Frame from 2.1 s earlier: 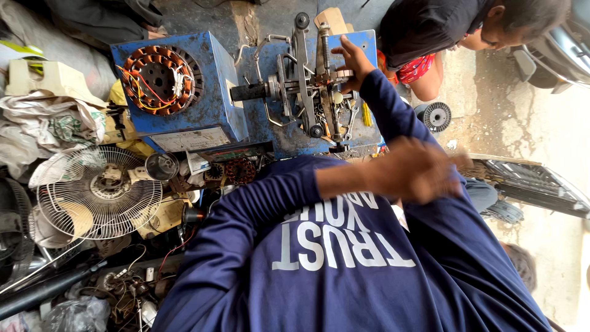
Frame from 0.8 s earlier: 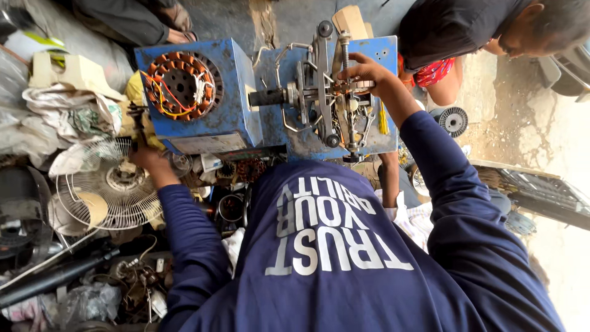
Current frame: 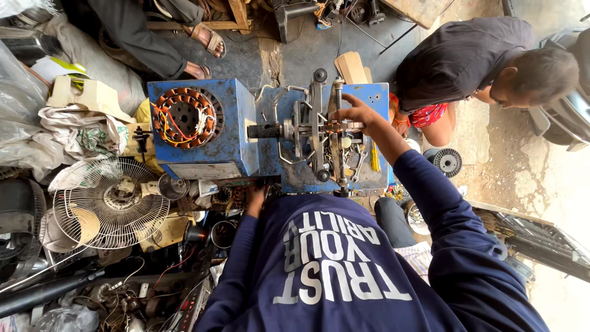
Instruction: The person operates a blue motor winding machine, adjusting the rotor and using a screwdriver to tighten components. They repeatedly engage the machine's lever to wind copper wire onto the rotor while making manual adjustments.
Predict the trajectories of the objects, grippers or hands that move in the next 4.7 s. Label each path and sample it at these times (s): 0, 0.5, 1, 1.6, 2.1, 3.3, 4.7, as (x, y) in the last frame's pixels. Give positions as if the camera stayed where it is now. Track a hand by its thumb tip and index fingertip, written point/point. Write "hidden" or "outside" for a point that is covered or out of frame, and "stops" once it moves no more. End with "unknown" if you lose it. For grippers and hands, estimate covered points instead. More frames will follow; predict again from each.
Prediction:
left hand: (269, 174)/(270, 179) (271, 176)/(269, 173) (254, 181)/(258, 181) (155, 141)/(161, 133) (159, 143)/(161, 136) (155, 139)/(162, 130) (157, 139)/(162, 131)

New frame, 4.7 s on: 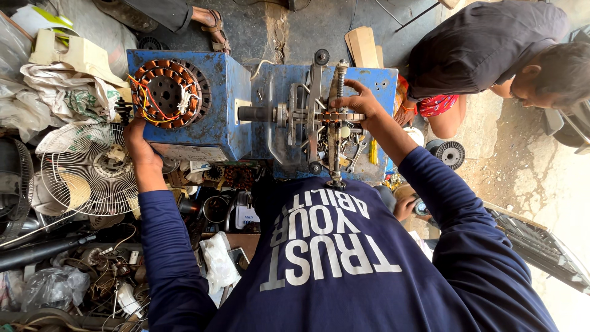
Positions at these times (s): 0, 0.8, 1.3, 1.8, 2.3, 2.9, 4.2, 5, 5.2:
small copper-wound motor rotor: (344, 117) (341, 113) (342, 113) (344, 110) (344, 109) (343, 110) (343, 104) stops
right hand: (334, 104)/(338, 82) (333, 103)/(338, 79) (334, 102)/(339, 79) (335, 100)/(340, 78) (336, 99)/(342, 76) (335, 100)/(342, 78) (339, 94)/(345, 72) stops

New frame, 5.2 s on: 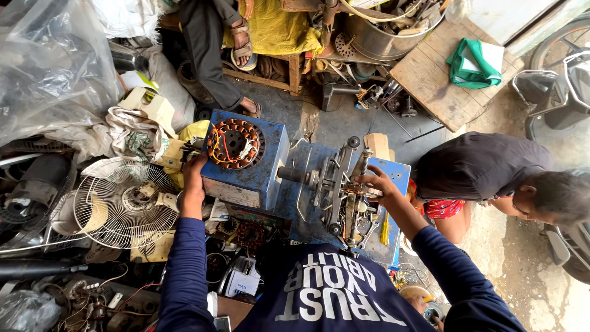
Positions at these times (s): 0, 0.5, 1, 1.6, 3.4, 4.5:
left hand: (204, 155)/(210, 155) (204, 154)/(209, 153) (205, 154)/(210, 151) (205, 155)/(211, 154) (198, 155)/(202, 148) (204, 151)/(211, 143)
right hand: (359, 180)/(366, 167) (360, 181)/(365, 167) (361, 178)/(364, 166) (362, 179)/(366, 167) (359, 192)/(355, 177) (361, 178)/(364, 165)

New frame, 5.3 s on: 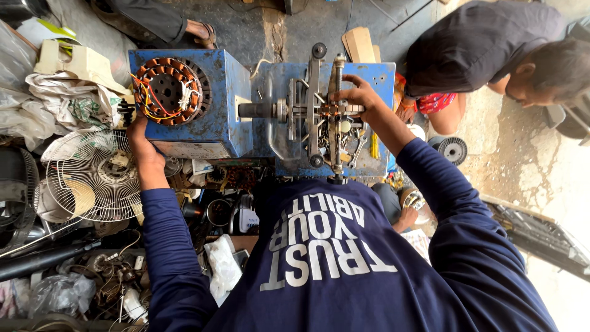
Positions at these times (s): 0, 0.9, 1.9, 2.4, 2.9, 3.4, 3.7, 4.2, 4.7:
small copper-wound motor rotor: (344, 109) (345, 113) (338, 103) (356, 111) (354, 113) (367, 108) (372, 102) (372, 107) (359, 116)
left hand: (141, 115)/(150, 105) (142, 114)/(152, 105) (143, 112)/(144, 106) (180, 141)/(170, 136) (330, 95)/(334, 95) (360, 121)/(361, 121) (357, 127)/(355, 128) (367, 86)/(360, 79) (357, 69)/(354, 72)
right hand: (334, 98)/(338, 78) (335, 99)/(338, 80) (340, 110)/(355, 100) (342, 121)/(361, 98) (362, 116)/(366, 105) (379, 116)/(388, 105) (372, 119)/(374, 110) (361, 131)/(368, 118) (384, 109)/(376, 111)

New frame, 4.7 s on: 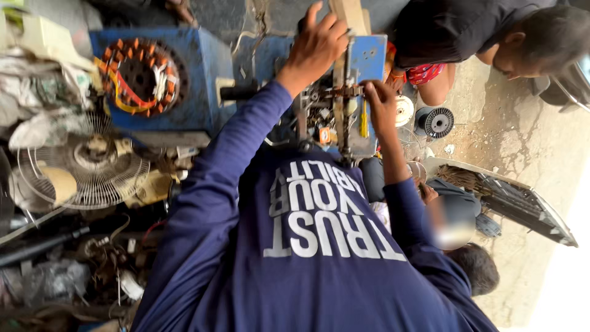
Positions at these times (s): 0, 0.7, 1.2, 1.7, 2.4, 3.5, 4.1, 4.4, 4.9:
small copper-wound motor rotor: (344, 91) (342, 84) (320, 93) (330, 89) (340, 84) (334, 87) stops
right hand: (370, 85)/(362, 86) (346, 80)/(355, 75) (331, 92)/(323, 84) (344, 54)/(336, 63) (345, 50)/(340, 56) (322, 67)/(329, 56) stops

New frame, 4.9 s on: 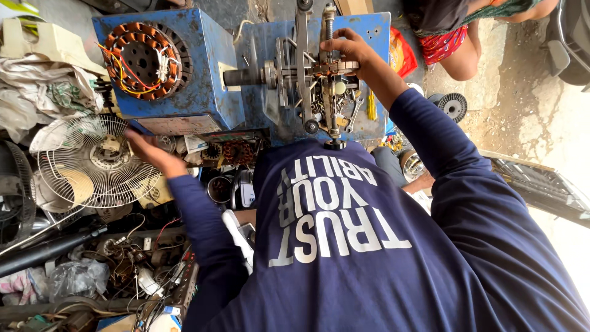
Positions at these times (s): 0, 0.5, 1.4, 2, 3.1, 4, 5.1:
small copper-wound motor rotor: (338, 67) (336, 69) (330, 64) (330, 59) (328, 59) (330, 64) (331, 65)
left hand: (132, 136)/(127, 132) (119, 108)/(121, 99) (111, 93)/(112, 87) (113, 96)/(121, 96) (113, 96)/(116, 89) (107, 102)/(110, 91) (112, 106)/(114, 98)
right hand: (325, 46)/(332, 35) (322, 47)/(329, 37) (320, 53)/(316, 29) (320, 37)/(321, 30) (318, 37)/(318, 31) (317, 39)/(318, 22) (318, 42)/(321, 28)

